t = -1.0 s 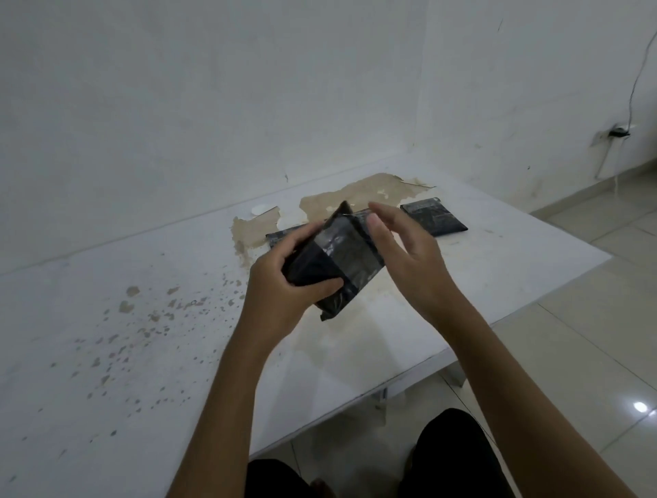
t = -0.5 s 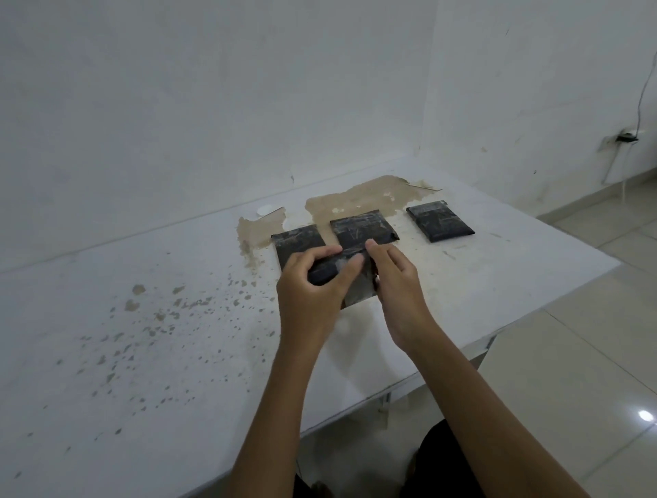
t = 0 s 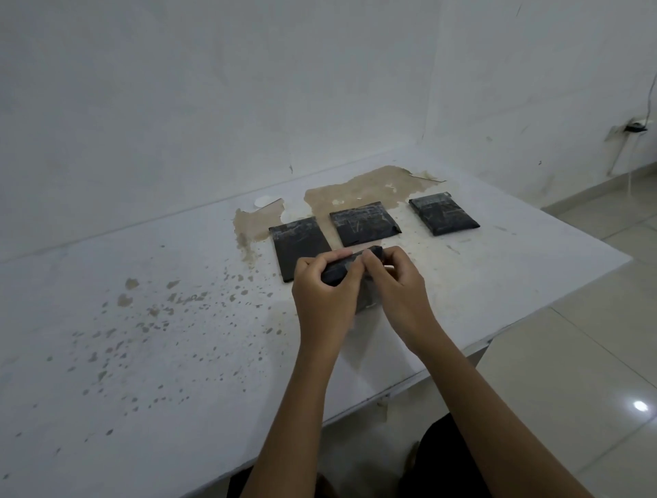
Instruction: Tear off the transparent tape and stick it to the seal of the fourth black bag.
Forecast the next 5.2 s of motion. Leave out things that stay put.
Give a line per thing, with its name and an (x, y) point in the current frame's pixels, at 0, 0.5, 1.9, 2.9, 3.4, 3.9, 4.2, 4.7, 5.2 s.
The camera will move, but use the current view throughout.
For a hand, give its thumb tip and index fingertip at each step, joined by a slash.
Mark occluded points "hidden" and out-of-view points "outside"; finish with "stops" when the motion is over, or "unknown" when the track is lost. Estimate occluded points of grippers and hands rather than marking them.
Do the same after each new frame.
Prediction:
black plastic bag with clear tape: (357, 279) (361, 282) (334, 280) (340, 274) (344, 278) (332, 289) (332, 302) stops
left hand: (359, 255)/(351, 249) (361, 258)/(356, 248) (311, 244)/(316, 252) (331, 246)/(321, 233) (314, 241)/(328, 234) (321, 263)/(287, 269) (315, 275)/(280, 248) (332, 297)/(307, 269) (334, 297)/(294, 270)
right hand: (368, 252)/(363, 261) (377, 253)/(369, 264) (389, 226)/(397, 216) (343, 258)/(350, 240) (360, 252)/(351, 237) (386, 256)/(371, 263) (355, 279)/(352, 254) (349, 293)/(350, 264) (355, 293)/(367, 265)

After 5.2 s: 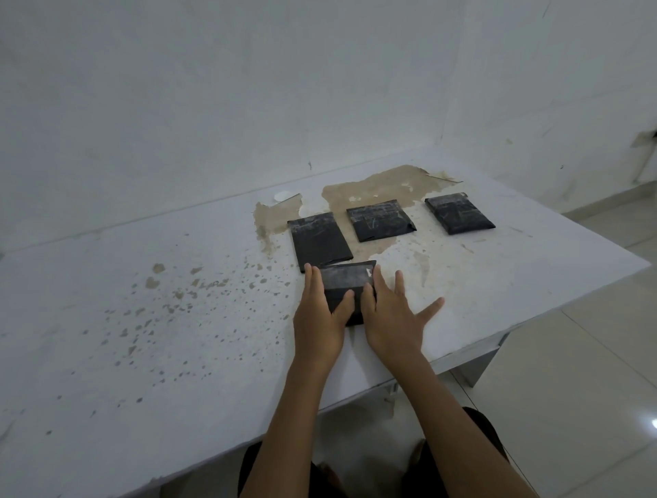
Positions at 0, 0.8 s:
black plastic bag with clear tape: (346, 293) (316, 283)
left hand: (349, 288)/(311, 261) (310, 284)/(283, 271)
right hand: (369, 286)/(381, 260) (351, 277)/(347, 275)

